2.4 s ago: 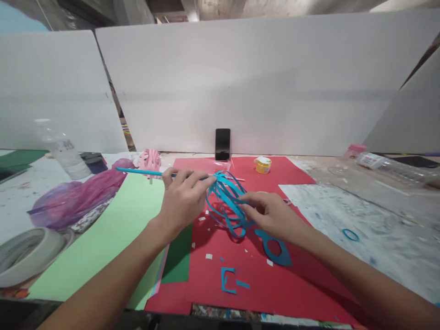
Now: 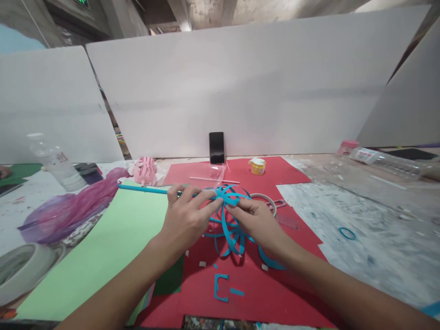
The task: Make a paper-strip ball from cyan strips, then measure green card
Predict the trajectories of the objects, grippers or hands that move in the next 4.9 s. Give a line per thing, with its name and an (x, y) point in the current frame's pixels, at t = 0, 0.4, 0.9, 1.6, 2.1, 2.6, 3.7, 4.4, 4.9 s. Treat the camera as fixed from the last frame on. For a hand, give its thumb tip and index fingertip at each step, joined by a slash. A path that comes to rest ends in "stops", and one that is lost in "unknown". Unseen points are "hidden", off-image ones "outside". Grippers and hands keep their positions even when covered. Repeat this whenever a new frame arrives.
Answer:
cyan paper-strip ball on a stick: (230, 218) (227, 220) (230, 214) (224, 188) (210, 165) (185, 182) (186, 187) stops
left hand: (208, 203)/(221, 202) (211, 204)/(219, 205) (203, 194)/(216, 194) (207, 195)/(204, 197) (199, 167)/(201, 166) (207, 177)/(209, 174) (213, 184)/(213, 188) (215, 187)/(215, 190) (218, 187)/(217, 192)
right hand: (226, 205)/(238, 220) (225, 212)/(233, 224) (253, 188)/(249, 200) (262, 200)/(260, 199) (236, 197)/(234, 207) (236, 207)/(235, 208) (249, 196)/(247, 201) (248, 198)/(246, 200) (247, 199)/(242, 198)

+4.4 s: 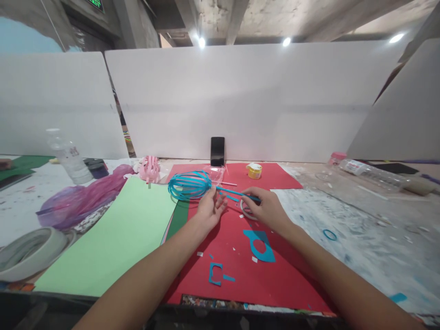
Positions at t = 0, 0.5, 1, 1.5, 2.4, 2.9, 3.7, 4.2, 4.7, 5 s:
cyan paper-strip ball on a stick: (189, 186) (190, 185) (193, 181) (197, 184) (199, 189) (201, 193) (206, 187) (213, 197) (214, 198) (214, 201)
left hand: (214, 187)/(215, 189) (217, 187)/(216, 191) (217, 184)/(216, 187) (221, 187)/(220, 192) (228, 193)/(227, 195) (234, 194)/(233, 198) (235, 193)/(233, 199) (234, 230)/(232, 232) (198, 199)/(199, 188) (197, 201)/(200, 190)
right hand: (244, 197)/(241, 200) (242, 198)/(238, 198) (240, 197)/(238, 209) (243, 201)/(237, 201) (240, 199)/(238, 201) (239, 197)/(239, 199) (240, 199)/(243, 207) (252, 199)/(252, 202) (252, 202)/(251, 205) (253, 203)/(252, 206)

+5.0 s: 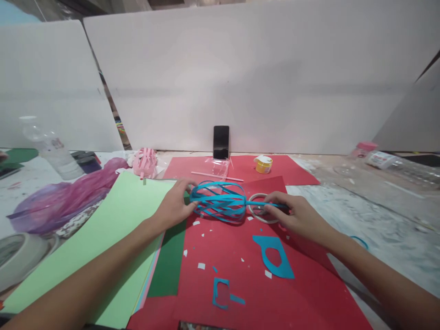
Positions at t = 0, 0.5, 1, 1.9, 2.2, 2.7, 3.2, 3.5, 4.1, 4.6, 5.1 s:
cyan paper-strip ball on a stick: (219, 201) (219, 200) (218, 200) (218, 202) (218, 206) (216, 206) (214, 203) (230, 167) (253, 137) (235, 145) (235, 143)
left hand: (199, 200)/(201, 187) (200, 199)/(206, 194) (198, 199)/(204, 195) (204, 199)/(207, 196) (202, 201)/(206, 200) (205, 200)/(207, 199) (204, 196)/(207, 195) (192, 164)/(194, 150) (234, 183)/(232, 178) (262, 173)/(253, 183) (265, 179)/(254, 184)
right hand: (266, 204)/(264, 208) (265, 206)/(264, 211) (264, 205)/(263, 212) (263, 206)/(260, 213) (263, 210)/(260, 212) (260, 217)/(257, 217) (260, 214)/(253, 211) (274, 186)/(268, 184) (277, 177)/(271, 178) (258, 187)/(256, 197) (260, 190)/(256, 202)

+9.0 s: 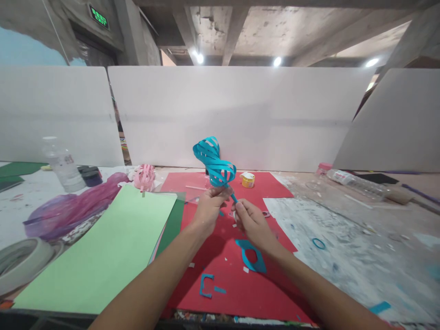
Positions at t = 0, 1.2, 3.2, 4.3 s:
left hand: (234, 189)/(229, 192) (236, 190)/(230, 192) (239, 194)/(231, 193) (238, 193)/(239, 198)
right hand: (235, 201)/(234, 214) (234, 200)/(236, 215) (235, 204)/(236, 218) (245, 208)/(248, 223)

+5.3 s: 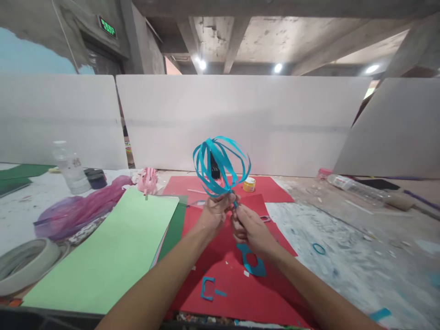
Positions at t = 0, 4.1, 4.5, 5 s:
pink paper-strip ball: (146, 181) hidden (188, 157) (192, 191)
pink straw: (203, 192) (241, 184) (257, 199) (236, 200)
right hand: (238, 205)/(237, 220) (254, 171)/(254, 173) (257, 172)/(257, 178) (239, 205)/(232, 209)

